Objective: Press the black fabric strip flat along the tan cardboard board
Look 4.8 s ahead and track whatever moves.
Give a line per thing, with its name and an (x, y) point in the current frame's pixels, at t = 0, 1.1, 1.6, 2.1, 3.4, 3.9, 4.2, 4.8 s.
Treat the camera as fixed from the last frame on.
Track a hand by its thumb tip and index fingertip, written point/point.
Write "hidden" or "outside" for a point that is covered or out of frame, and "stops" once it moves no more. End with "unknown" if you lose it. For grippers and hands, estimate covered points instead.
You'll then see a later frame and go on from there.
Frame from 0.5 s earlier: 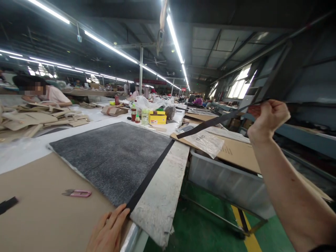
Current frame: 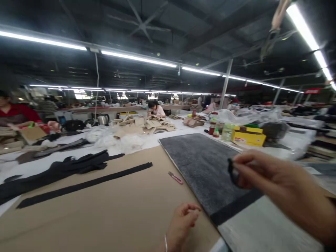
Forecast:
black fabric strip: (234, 175) outside outside hidden outside outside outside outside
left hand: (202, 216)/(205, 214) outside unknown
right hand: (224, 181)/(226, 175) outside (185, 243)/(179, 235) (137, 223)/(131, 220) outside outside outside outside

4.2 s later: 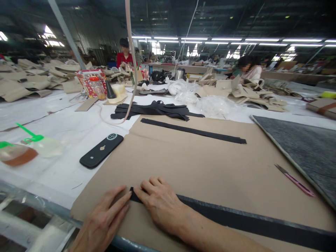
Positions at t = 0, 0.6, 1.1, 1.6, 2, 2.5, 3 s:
black fabric strip: (213, 213) (214, 212) (217, 211) (219, 212) (215, 213) (228, 217) (220, 217)
left hand: (125, 207)/(132, 193) (122, 205)/(134, 195) (128, 202)/(143, 191) (134, 205)/(149, 193) (135, 208)/(147, 193) (164, 210)/(176, 197) (178, 222)/(194, 208)
right hand: (145, 199)/(136, 193) (152, 200)/(149, 198) (159, 202)/(159, 200) (172, 206)/(171, 204) (189, 211)/(187, 209) (201, 215)/(201, 216) (216, 220)/(217, 221)

